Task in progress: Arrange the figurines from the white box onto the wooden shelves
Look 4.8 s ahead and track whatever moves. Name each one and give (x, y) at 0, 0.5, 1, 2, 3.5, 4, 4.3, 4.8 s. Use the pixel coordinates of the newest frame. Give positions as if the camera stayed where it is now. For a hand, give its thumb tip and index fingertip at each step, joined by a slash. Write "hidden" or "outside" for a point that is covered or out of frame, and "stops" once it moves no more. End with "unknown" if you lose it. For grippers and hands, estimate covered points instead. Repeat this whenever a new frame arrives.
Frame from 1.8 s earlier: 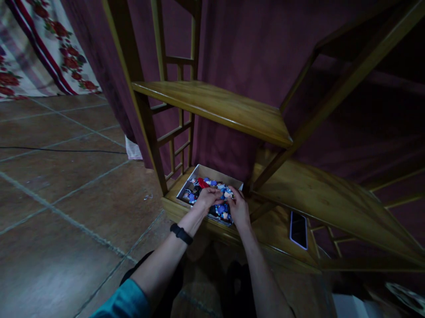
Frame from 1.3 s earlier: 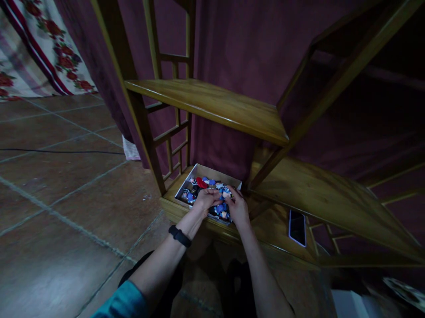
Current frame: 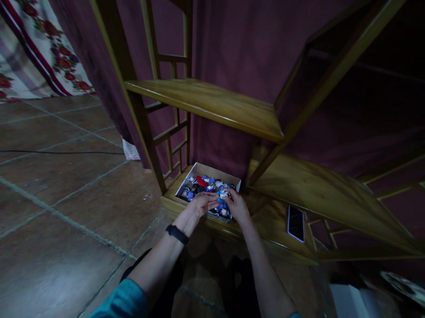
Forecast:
small figurine with light blue round base: (222, 195) (221, 196) (222, 197) (221, 215) (225, 211) (222, 210) (221, 211) (228, 208)
left hand: (219, 196)/(217, 195) (219, 195)/(217, 195) (218, 199)/(216, 196) (223, 226)/(219, 215) (226, 221)/(221, 211) (222, 218)/(223, 210) (221, 219)/(221, 211) (221, 213)/(227, 204)
right hand: (225, 197)/(222, 190) (223, 197)/(223, 189) (223, 200)/(222, 194) (223, 226)/(221, 216) (226, 215)/(223, 212) (224, 212)/(223, 208) (223, 214)/(221, 210) (227, 213)/(229, 205)

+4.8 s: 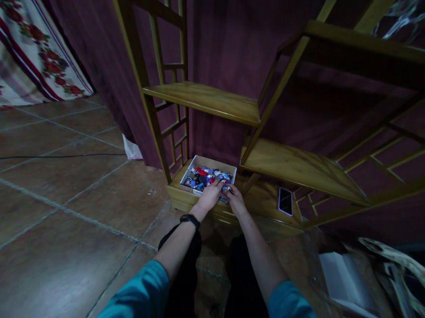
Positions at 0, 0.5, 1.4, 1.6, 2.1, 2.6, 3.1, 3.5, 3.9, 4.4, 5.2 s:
small figurine with light blue round base: (226, 188) (226, 190) (227, 192) (225, 189) (226, 187) (228, 186) (228, 193) (230, 208) (236, 214) stops
left hand: (220, 192)/(225, 185) (221, 193)/(226, 188) (221, 195)/(226, 190) (223, 195)/(225, 188) (229, 194)/(226, 189) (227, 192)/(227, 188) (225, 195)/(224, 193) (226, 208)/(226, 207) (233, 216)/(232, 213) (234, 214)/(234, 212) (236, 221)/(234, 211)
right hand: (225, 191)/(226, 185) (224, 192)/(225, 185) (225, 194)/(226, 187) (227, 193)/(227, 187) (230, 190)/(228, 188) (233, 191)/(230, 189) (233, 194)/(230, 192) (238, 210)/(234, 206) (241, 218)/(237, 213) (244, 221)/(239, 212) (245, 220)/(240, 212)

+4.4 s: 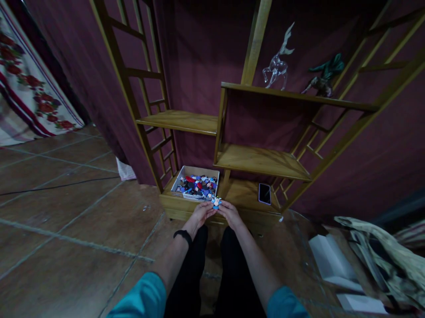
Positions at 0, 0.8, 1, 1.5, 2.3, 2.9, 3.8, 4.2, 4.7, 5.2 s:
small figurine with light blue round base: (216, 203) (216, 202) (217, 204) (219, 203) (219, 203) (220, 204) (221, 205) (223, 206) stops
left hand: (215, 205)/(214, 203) (216, 209)/(214, 203) (218, 209)/(216, 204) (219, 209)/(216, 203) (218, 208)/(216, 204) (218, 208)/(217, 203) (220, 211)/(221, 203) (218, 212)/(223, 201) (219, 214)/(225, 204) (218, 215)/(225, 207)

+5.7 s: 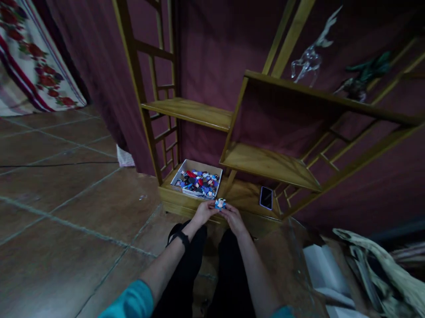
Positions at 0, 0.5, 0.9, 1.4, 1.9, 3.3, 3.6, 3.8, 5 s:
right hand: (222, 210)/(220, 204) (223, 210)/(222, 203) (224, 210)/(223, 203) (225, 211)/(224, 203) (226, 209)/(225, 203) (231, 206)/(227, 205) stops

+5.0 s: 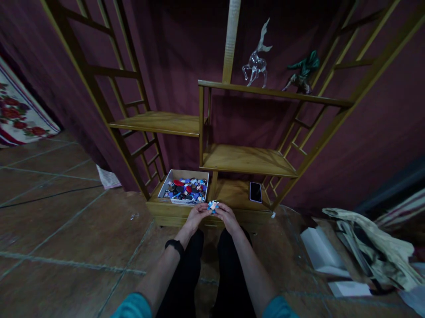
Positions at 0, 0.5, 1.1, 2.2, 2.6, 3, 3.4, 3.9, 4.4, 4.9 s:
small figurine with light blue round base: (213, 207) (214, 206) (213, 207) (215, 208) (221, 203) (254, 177) (278, 158) (273, 160) (273, 160) (280, 161)
right hand: (216, 209)/(214, 205) (217, 207)/(215, 205) (216, 209)/(214, 206) (215, 211)/(216, 207) (221, 206)/(222, 202) (257, 179)/(256, 173) (277, 158)/(279, 155) (271, 161)/(274, 158) (270, 160)/(273, 157) (277, 163)/(278, 158)

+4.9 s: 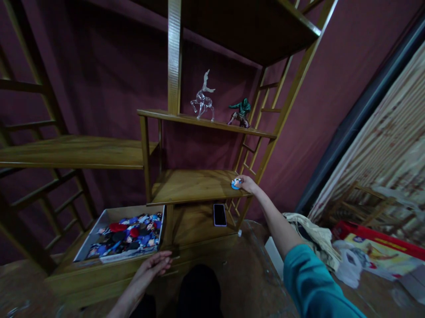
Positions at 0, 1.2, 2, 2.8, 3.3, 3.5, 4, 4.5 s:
small figurine with light blue round base: (237, 183) (242, 187) (243, 190) (243, 190) (243, 190) (243, 190) hidden hidden
blue figurine with red round base: hidden hidden hidden (141, 243) (136, 234) (130, 236) (135, 240) (135, 242)
tiny pale plastic stick: (175, 257) (174, 257) (168, 262) (114, 221) (97, 214) (95, 215) stops
left hand: (169, 258)/(172, 254) (170, 259)/(172, 256) (163, 263)/(164, 259) (119, 222)/(118, 218) (99, 220)/(98, 216) (95, 219)/(93, 216) (88, 221)/(86, 218) (86, 223)/(84, 220)
right hand: (235, 186)/(235, 181) (241, 190)/(241, 186) (240, 189)/(240, 181) (149, 241)/(144, 239) (143, 230)/(138, 225) (138, 236)/(131, 230) (144, 239)/(138, 235) (145, 239)/(140, 237)

